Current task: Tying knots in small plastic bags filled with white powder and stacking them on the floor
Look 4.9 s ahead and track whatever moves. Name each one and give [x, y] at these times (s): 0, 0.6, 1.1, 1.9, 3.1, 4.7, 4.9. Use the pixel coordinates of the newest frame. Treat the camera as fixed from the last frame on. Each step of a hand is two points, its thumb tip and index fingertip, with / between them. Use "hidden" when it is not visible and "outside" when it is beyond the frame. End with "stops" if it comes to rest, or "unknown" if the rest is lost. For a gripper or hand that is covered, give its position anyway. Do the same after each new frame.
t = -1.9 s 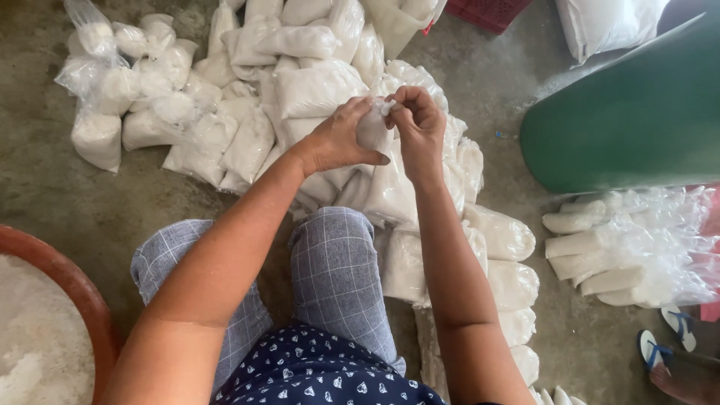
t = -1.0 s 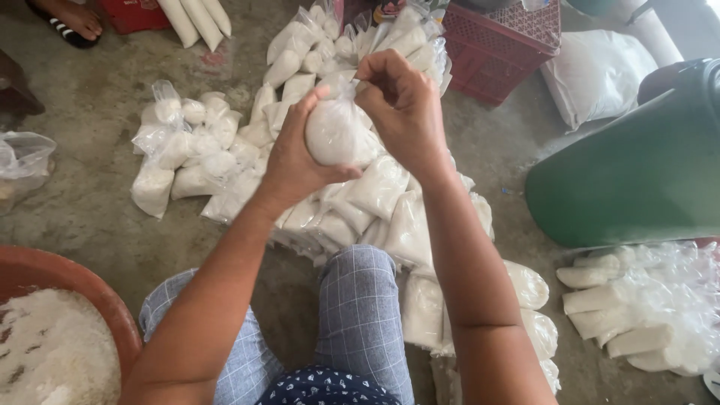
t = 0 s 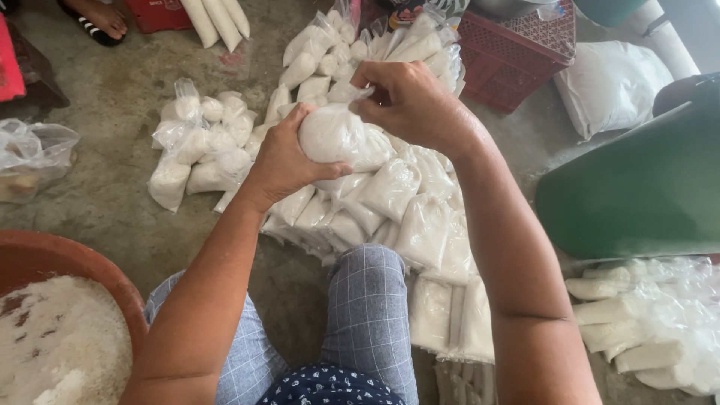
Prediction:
small plastic bag of white powder: [332, 134] [336, 134] [305, 102] [309, 115] [302, 144] [261, 114] [264, 112]
left hand: [352, 170]/[328, 123] [352, 171]/[327, 123] [333, 123]/[307, 108] [312, 145]/[301, 118] [302, 114]/[301, 111] [248, 90]/[237, 84] [255, 90]/[237, 77]
right hand: [356, 109]/[361, 102] [378, 87]/[375, 96] [337, 122]/[342, 100] [317, 133]/[311, 132] [316, 129]/[308, 120] [331, 134]/[312, 147] [295, 156]/[272, 177]

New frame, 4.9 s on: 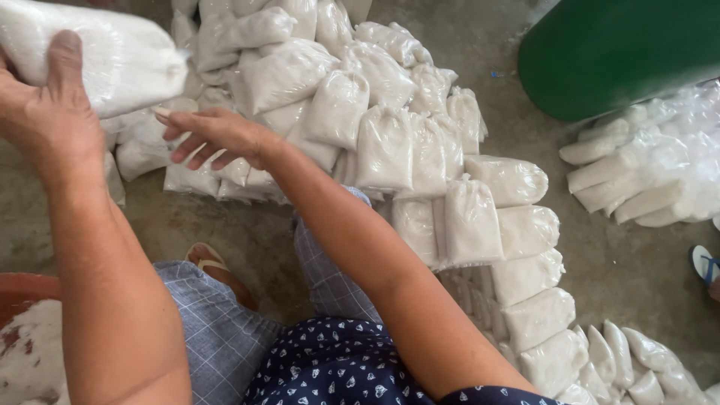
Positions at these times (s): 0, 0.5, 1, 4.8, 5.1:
small plastic bag of white powder: [101, 62] [171, 64] [151, 70] hidden hidden
left hand: [65, 33]/[24, 21] [127, 62]/[85, 24] [131, 50]/[113, 43] outside [35, 146]/[23, 138]
right hand: [168, 112]/[167, 143] [185, 76]/[187, 63] [169, 85]/[170, 68] [190, 12]/outside [188, 44]/[177, 38]

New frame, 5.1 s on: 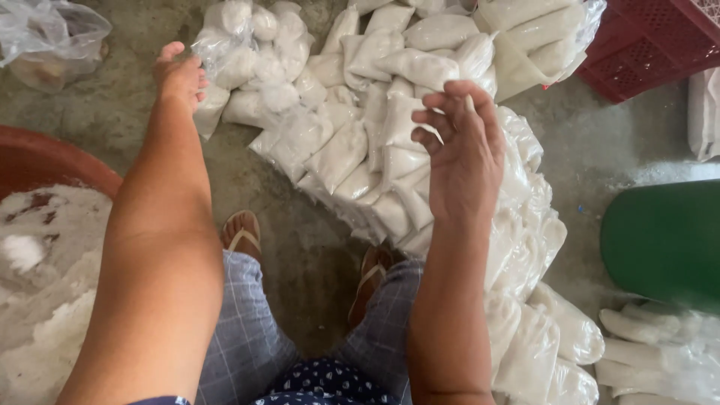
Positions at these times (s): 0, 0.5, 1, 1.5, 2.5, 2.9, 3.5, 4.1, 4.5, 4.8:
small plastic bag of white powder: [210, 110] [211, 101] [180, 120] [303, 243] [467, 324] [469, 347] [480, 290] [466, 313] [396, 195] [407, 182]
left hand: [192, 58]/[185, 45] [217, 65]/[208, 67] [129, 72]/[118, 76] [280, 136]/[268, 155] [412, 167]/[406, 171] [445, 146]/[431, 143] [462, 242]/[474, 202] [431, 106]/[430, 113] [328, 55]/[381, 97] [367, 62]/[395, 125]
right hand: [460, 104]/[451, 92] [470, 91]/[456, 90] [428, 104]/[416, 104] [245, 193]/[290, 96] [409, 178]/[379, 196] [414, 188]/[375, 194] [395, 190]/[404, 153] [436, 198]/[463, 72] [460, 175]/[434, 117] [445, 146]/[418, 133]

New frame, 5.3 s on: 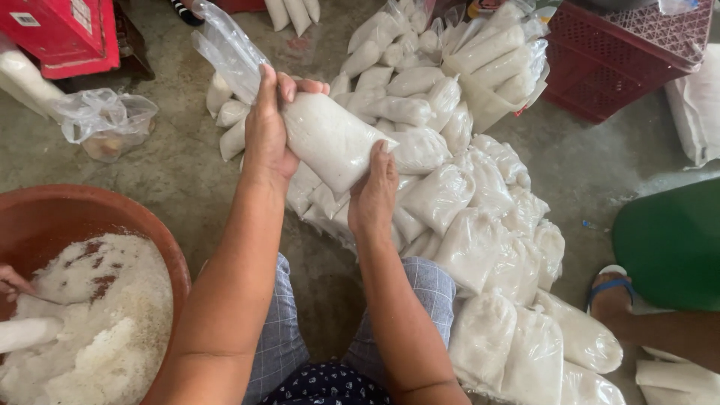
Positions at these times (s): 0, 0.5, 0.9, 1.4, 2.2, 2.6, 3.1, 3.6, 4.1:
small plastic bag of white powder: [331, 138] [317, 135] [310, 133] [319, 163] [342, 181] [355, 175] [339, 200] [344, 204] [358, 184]
left hand: [264, 64]/[288, 101] [245, 62]/[267, 97] [235, 64]/[257, 92] [293, 77]/[312, 129] [362, 138]/[376, 153] [358, 120]/[364, 153] [354, 171]/[367, 148] [384, 191]/[377, 200] [376, 132]/[372, 161]
right hand: [384, 144]/[374, 138] [321, 161]/[316, 156] [338, 156]/[340, 163] [349, 126]/[341, 100] [306, 61]/[293, 86] [338, 31]/[317, 27] [365, 164]/[344, 151] [400, 155]/[405, 167] [411, 122]/[403, 141]

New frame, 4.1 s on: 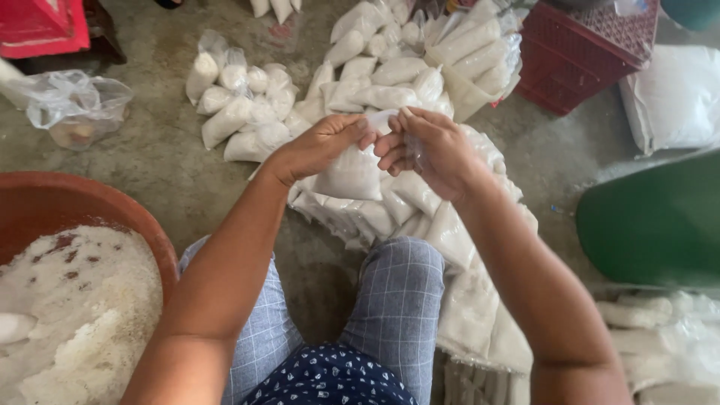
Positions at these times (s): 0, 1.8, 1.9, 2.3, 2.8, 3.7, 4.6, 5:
small plastic bag of white powder: [351, 171] [441, 192] [434, 169] [428, 180] [429, 186] [437, 197] stops
left hand: [369, 120]/[365, 148] [523, 143]/[525, 140] [486, 138]/[492, 137] [441, 144]/[448, 139] [451, 153]/[455, 145] [449, 157]/[451, 157] [466, 156]/[453, 153] [457, 159]/[458, 152]
right hand: [403, 110]/[394, 128] [454, 148]/[452, 137] [468, 135]/[465, 135] [463, 151]/[463, 145] [455, 163]/[484, 148] [464, 161]/[470, 157] [472, 160]/[468, 163] [472, 164]/[469, 166]

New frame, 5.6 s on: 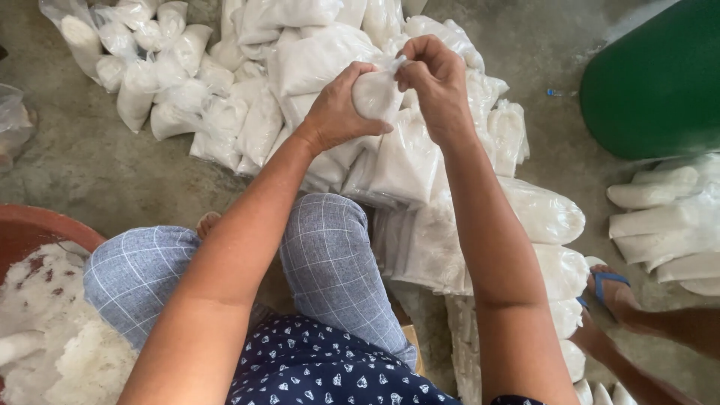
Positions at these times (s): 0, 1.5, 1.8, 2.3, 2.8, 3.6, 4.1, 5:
small plastic bag of white powder: [377, 97] [244, 96] [198, 75] [172, 38] [170, 39] [178, 66] [181, 92] [119, 46]
left hand: [389, 131]/[376, 76] [267, 133]/[240, 78] [214, 66]/[187, 46] [170, 58]/[172, 33] [172, 69]/[171, 31] [152, 46]/[167, 30] [159, 38]/[165, 39] [107, 29]/[67, 13]
right hand: [407, 71]/[402, 62] [287, 30]/[284, 35] [223, 23]/[248, 20] [195, 85]/[207, 86] [193, 75]/[200, 57] [194, 57]/[201, 33] [183, 61]/[188, 48] [246, 45]/[253, 44]

